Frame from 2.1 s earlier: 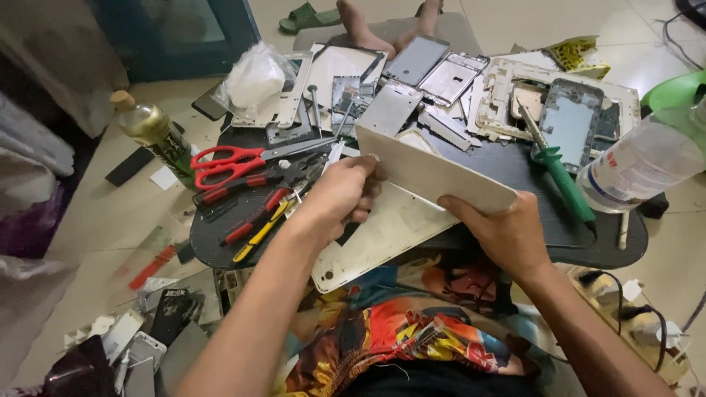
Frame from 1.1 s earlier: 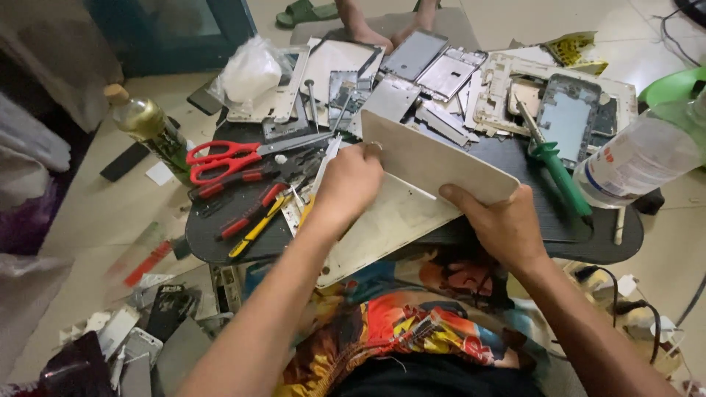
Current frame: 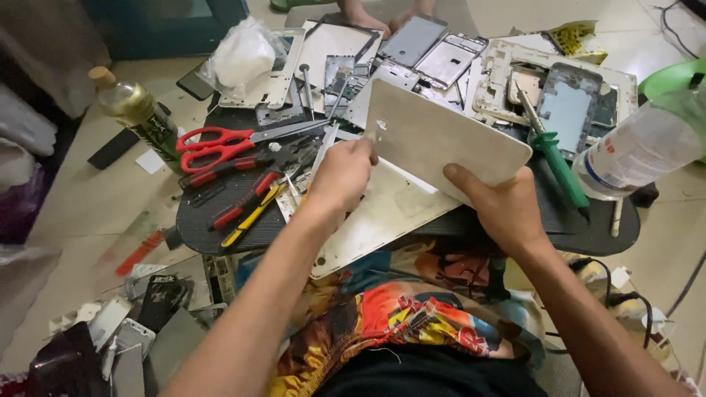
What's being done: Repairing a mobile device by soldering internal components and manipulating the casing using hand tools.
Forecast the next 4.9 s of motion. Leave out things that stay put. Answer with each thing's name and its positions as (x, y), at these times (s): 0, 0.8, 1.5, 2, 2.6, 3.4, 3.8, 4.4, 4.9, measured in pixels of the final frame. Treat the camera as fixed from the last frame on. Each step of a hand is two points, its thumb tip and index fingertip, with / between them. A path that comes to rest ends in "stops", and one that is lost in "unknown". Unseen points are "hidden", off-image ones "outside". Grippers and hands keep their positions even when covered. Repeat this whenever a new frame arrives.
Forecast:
beige tablet back cover: (443, 141) (439, 146) (442, 149) (440, 149) (438, 148) (437, 147) (438, 148) (436, 149) (457, 125)
small flat metal blade: hidden hidden (378, 135) (373, 137) (372, 136) (359, 147) (360, 147) (359, 150) (355, 143)
left hand: (366, 151)/(376, 165) (352, 149)/(354, 153) (374, 137)/(373, 149) (374, 147)/(375, 158) (377, 143)/(381, 169) (365, 142)/(376, 159) (365, 143)/(373, 156) (364, 146)/(374, 161) (368, 138)/(372, 165)
right hand: (441, 168)/(458, 177) (438, 178)/(455, 180) (441, 181)/(457, 178) (439, 180)/(455, 179) (438, 179)/(454, 182) (433, 177)/(454, 187) (438, 177)/(454, 183) (438, 174)/(452, 189) (460, 161)/(460, 184)

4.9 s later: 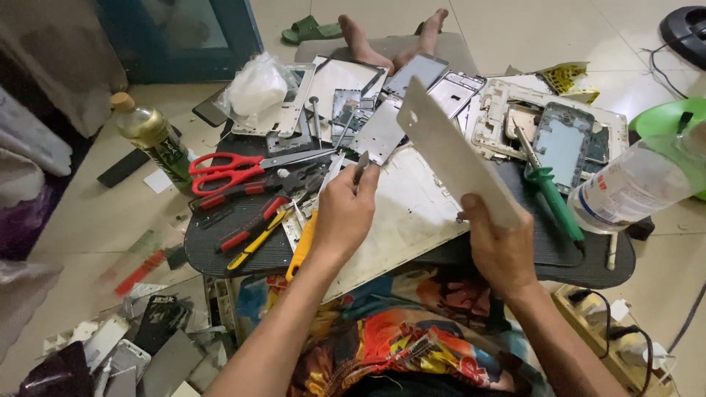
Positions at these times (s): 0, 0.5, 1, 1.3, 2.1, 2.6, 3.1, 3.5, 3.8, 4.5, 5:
beige tablet back cover: (458, 154) (405, 188) (400, 182) (408, 209) (407, 214) (402, 193) (444, 189) (445, 188) (446, 189) (455, 182) (453, 182)
long knife with yellow handle: (316, 210) (316, 210) (316, 210) (316, 210) (316, 210) (316, 210) (325, 201) (332, 194) (334, 191) (326, 165) (310, 186)
small flat metal blade: (361, 168) (357, 177) (346, 176) (361, 173) (366, 175) (351, 170) (383, 212) stops
left hand: (374, 164)/(377, 189) (393, 167)/(378, 184) (367, 173)/(369, 184) (383, 174)/(381, 191) (384, 176)/(383, 195) (365, 166)/(371, 179) (360, 184)/(362, 168) (334, 204)/(335, 191) (331, 188)/(335, 180) (319, 167)/(323, 156) (290, 179)/(291, 174)
right hand: (461, 188)/(461, 209) (445, 225)/(403, 194) (447, 200)/(433, 151) (431, 153)/(430, 147) (446, 152)/(435, 166) (432, 168)/(425, 171) (471, 175)/(468, 169) (472, 178)/(477, 165) (472, 178)/(477, 166) (485, 174)/(491, 164) (482, 175)/(487, 164)

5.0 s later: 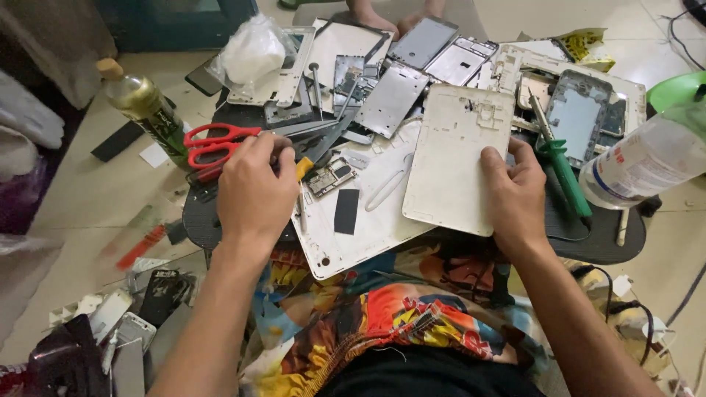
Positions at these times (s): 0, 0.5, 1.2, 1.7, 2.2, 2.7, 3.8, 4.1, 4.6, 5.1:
beige tablet back cover: (458, 159) (471, 153) (481, 149) (443, 167) (438, 171) (438, 171) (438, 171) (438, 171) (479, 125) (476, 133)
green soldering iron: (553, 150) (553, 150) (553, 150) (553, 150) (556, 149) (558, 146) (397, 125) (343, 111) (356, 134) (373, 150)
long knife with yellow handle: (309, 161) (307, 157) (308, 157) (310, 157) (313, 159) (311, 162) (271, 195) stops
left hand: (288, 154)/(289, 149) (305, 172)/(305, 167) (304, 171)/(306, 168) (305, 171)/(307, 168) (301, 173)/(303, 164) (308, 171)/(307, 156) (401, 181)/(398, 174) (364, 146)/(341, 147) (317, 128)/(345, 130) (371, 148)/(368, 151)
right hand: (490, 150)/(495, 139) (507, 147)/(513, 137) (519, 145)/(519, 138) (463, 157)/(488, 128) (547, 165)/(578, 169) (556, 171)/(571, 177) (454, 155)/(445, 150) (423, 217)/(497, 207) (525, 159)/(546, 149) (480, 159)/(495, 161)

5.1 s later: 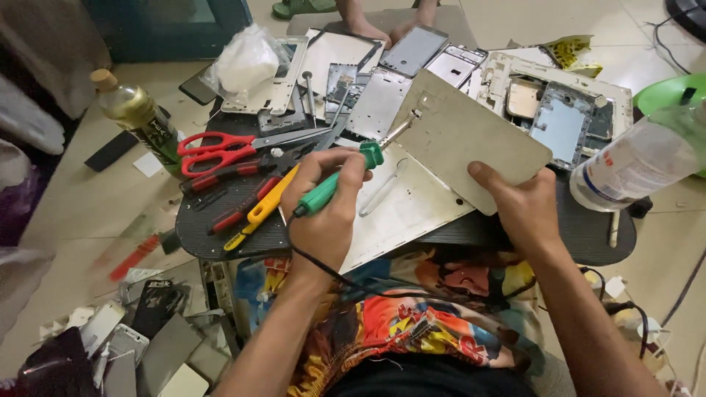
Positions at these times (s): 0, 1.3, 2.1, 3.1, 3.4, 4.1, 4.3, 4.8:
green soldering iron: (366, 158) (373, 158) (372, 153) (379, 153) (371, 156) (355, 157) stops
left hand: (366, 156)/(362, 159) (376, 152)/(374, 162) (368, 147)/(368, 160) (381, 150)/(378, 160) (366, 151)/(364, 160) (360, 163)/(344, 157) (350, 160)/(339, 154) (350, 159)/(343, 154)
right hand: (473, 166)/(488, 168) (469, 171)/(481, 166) (469, 171)/(481, 165) (469, 175)/(479, 178) (468, 175)/(478, 183) (461, 178)/(477, 180) (465, 176)/(477, 177) (463, 179)/(477, 173)

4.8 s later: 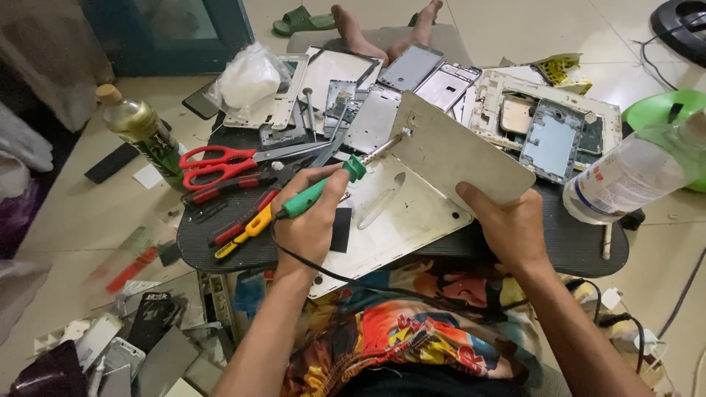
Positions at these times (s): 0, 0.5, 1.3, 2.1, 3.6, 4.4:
beige tablet back cover: (459, 154) (460, 153) (459, 154) (453, 160) (450, 159) (449, 164)
right hand: (459, 190)/(473, 183) (462, 189)/(476, 183) (460, 190)/(475, 182) (456, 194)/(469, 194) (452, 196)/(466, 197) (455, 196)/(465, 199)

